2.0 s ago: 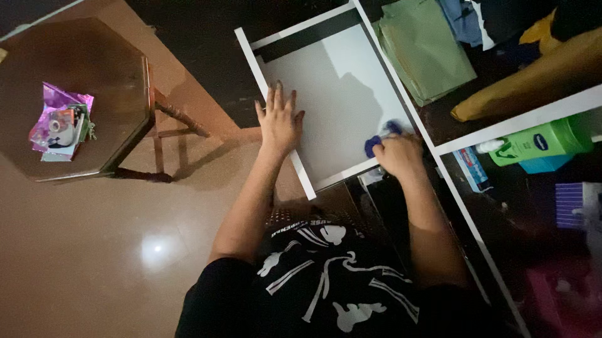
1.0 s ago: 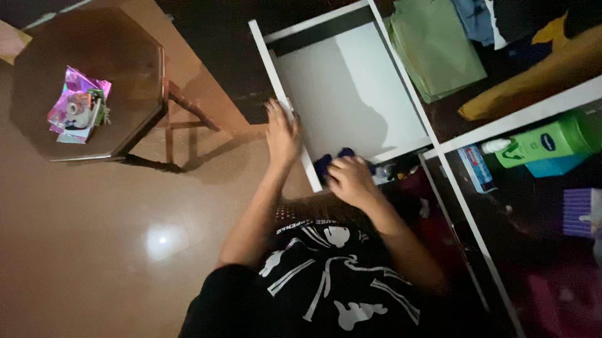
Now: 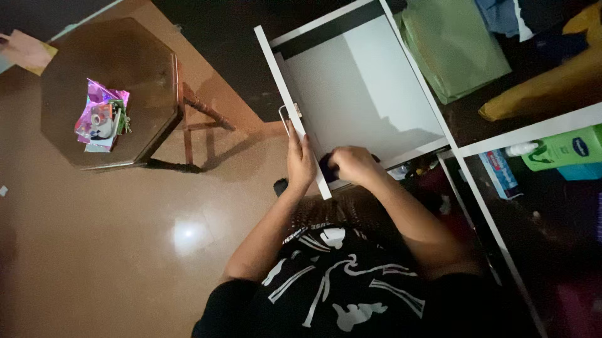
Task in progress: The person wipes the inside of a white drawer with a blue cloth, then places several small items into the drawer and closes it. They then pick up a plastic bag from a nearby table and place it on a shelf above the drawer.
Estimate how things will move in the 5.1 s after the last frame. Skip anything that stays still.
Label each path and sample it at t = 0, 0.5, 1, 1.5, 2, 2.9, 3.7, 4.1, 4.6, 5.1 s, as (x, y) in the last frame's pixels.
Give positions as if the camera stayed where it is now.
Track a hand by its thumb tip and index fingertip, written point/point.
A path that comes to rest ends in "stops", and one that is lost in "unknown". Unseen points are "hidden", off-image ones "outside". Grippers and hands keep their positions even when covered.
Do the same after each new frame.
blue cloth: (328, 165) (300, 96) (310, 78) (310, 75) (325, 54) (374, 32) (381, 34) (325, 68) (313, 70) (323, 46)
left hand: (304, 135)/(286, 117) (309, 140)/(288, 119) (352, 180)/(344, 150) (329, 108)/(322, 100) (332, 114)/(322, 109) stops
right hand: (340, 172)/(332, 165) (301, 102)/(303, 101) (312, 78)/(310, 73) (314, 79)/(315, 69) (328, 42)/(333, 43) (383, 24)/(397, 13) (385, 37)/(404, 16) (339, 70)/(337, 60) (321, 83)/(322, 69) (344, 35)/(338, 28)

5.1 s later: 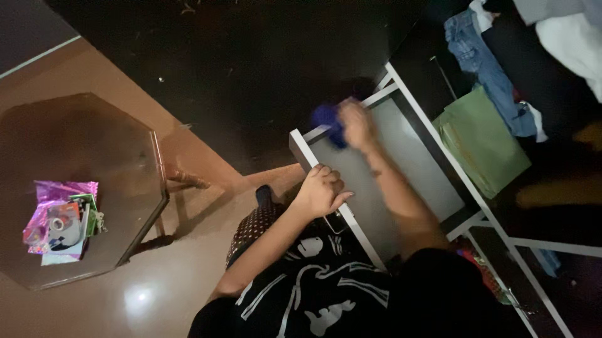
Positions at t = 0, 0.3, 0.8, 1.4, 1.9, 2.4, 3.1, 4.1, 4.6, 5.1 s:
blue cloth: (329, 122) (358, 98) (381, 96) (399, 119) (394, 128) (376, 114) (383, 177) (353, 91) (381, 139) (403, 178)
left hand: (350, 197)/(339, 192) (351, 196)/(340, 190) (349, 195)/(337, 194) (345, 197)/(334, 193) (335, 209)/(328, 196) (327, 216)/(320, 200) (310, 213)/(294, 197) (378, 123)/(382, 113) (383, 128)/(396, 122) (390, 177)/(405, 178)
right hand: (348, 113)/(343, 106) (358, 111)/(373, 90) (394, 96)/(399, 85) (408, 127)/(413, 118) (401, 146)/(402, 146) (362, 111)/(366, 106) (358, 222)/(369, 207) (313, 199)/(316, 209) (318, 195)/(318, 204) (317, 176)/(317, 188)

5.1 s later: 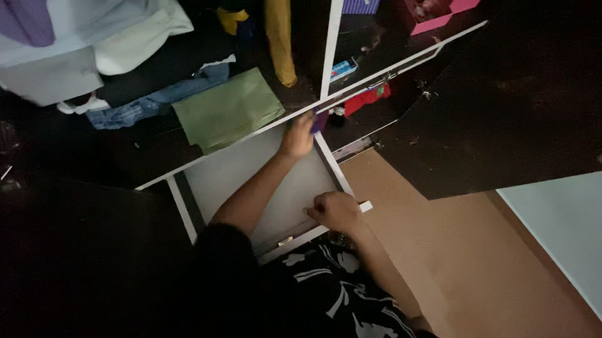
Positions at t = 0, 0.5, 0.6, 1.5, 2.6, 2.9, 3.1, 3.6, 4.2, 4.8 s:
blue cloth: (318, 121) (313, 119) (317, 116) (343, 182) (330, 147) (331, 134) (322, 107) (329, 105) (334, 108) (279, 114)
left hand: (314, 132)/(317, 117) (312, 135)/(315, 126) (320, 141)/(319, 137) (354, 180)/(356, 176) (337, 155)/(345, 141) (325, 141)/(333, 125) (307, 107)/(306, 96) (329, 111)/(318, 95) (326, 94)/(320, 88) (264, 116)/(259, 109)
right hand: (307, 212)/(320, 212) (308, 207)/(316, 209) (308, 203)/(312, 208) (311, 210)/(312, 204) (318, 212)/(320, 210) (322, 214)/(324, 210) (327, 214)/(327, 209) (336, 214)/(337, 211) (349, 213)/(350, 211) (358, 205)/(359, 202)

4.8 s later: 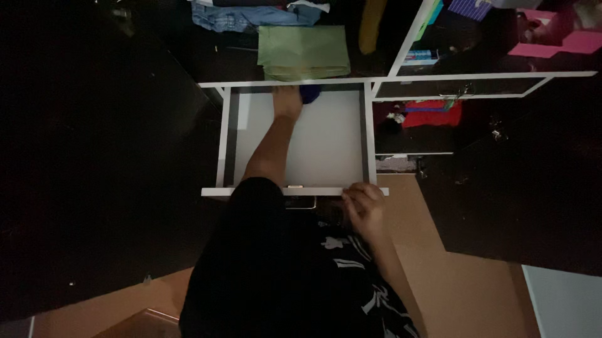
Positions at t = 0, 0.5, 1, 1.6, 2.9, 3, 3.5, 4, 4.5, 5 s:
blue cloth: (309, 93) (317, 95) (310, 133) (310, 133) hidden hidden (240, 84) (249, 80) (293, 76) hidden
left hand: (295, 90)/(293, 83) (314, 114)/(315, 105) (312, 173)/(336, 168) (276, 239)/(269, 224) (282, 169)/(277, 182) (282, 167)/(279, 180) (281, 158)/(279, 173) (278, 157)/(278, 172) (281, 162)/(280, 177) (283, 156)/(283, 172)
right hand: (344, 195)/(346, 192) (346, 193)/(350, 192) (329, 196)/(329, 178) (307, 187)/(305, 173) (337, 87)/(342, 69) (329, 90)/(333, 75) (250, 99)/(240, 75) (248, 91)/(244, 65) (286, 86)/(289, 60) (247, 83)/(251, 63)

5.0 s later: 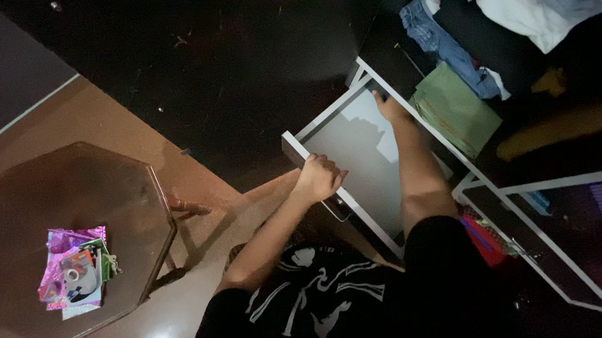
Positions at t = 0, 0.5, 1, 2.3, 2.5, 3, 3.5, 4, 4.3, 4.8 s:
blue cloth: hidden hidden hidden (425, 157) (388, 122) (341, 154) (324, 142) (354, 117) (348, 163) (321, 159)
left hand: (344, 173)/(331, 183) (344, 173)/(333, 180) (346, 174)/(332, 182) (345, 182)/(333, 188) (344, 179)/(333, 187) (348, 173)/(338, 178) (349, 177)/(339, 175) (354, 180)/(361, 151) (354, 183)/(357, 152) (352, 185)/(344, 182)
right hand: (375, 96)/(393, 86) (381, 69)/(397, 57) (417, 102)/(435, 94) (425, 172)/(427, 171) (386, 145)/(387, 133) (347, 158)/(347, 152) (333, 163)/(329, 146) (349, 140)/(352, 123) (357, 179)/(351, 171) (345, 176)/(345, 163)

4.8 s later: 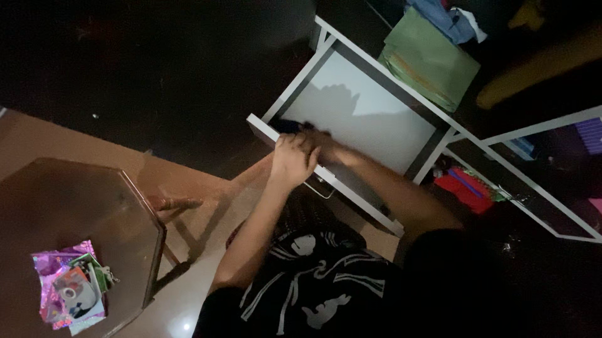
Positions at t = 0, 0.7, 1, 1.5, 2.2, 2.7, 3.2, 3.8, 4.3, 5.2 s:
blue cloth: (292, 128) (408, 142) (365, 189) (329, 152) (296, 117) (312, 99) (297, 110) (308, 127) (289, 114) (346, 70)
left hand: (319, 149)/(311, 147) (311, 156)/(302, 157) (307, 158)/(303, 139) (312, 159)/(302, 138) (325, 163)/(309, 145) (333, 175)/(326, 141) (277, 133)/(255, 111) (331, 167)/(317, 150) (329, 161)/(317, 152) (329, 162)/(320, 154)
right hand: (319, 141)/(317, 128) (406, 163)/(410, 156) (368, 192)/(366, 192) (333, 157)/(332, 147) (299, 121)/(290, 113) (316, 88)/(302, 92) (305, 108)/(301, 93) (309, 143)/(303, 132) (288, 127)/(283, 123) (339, 89)/(334, 80)

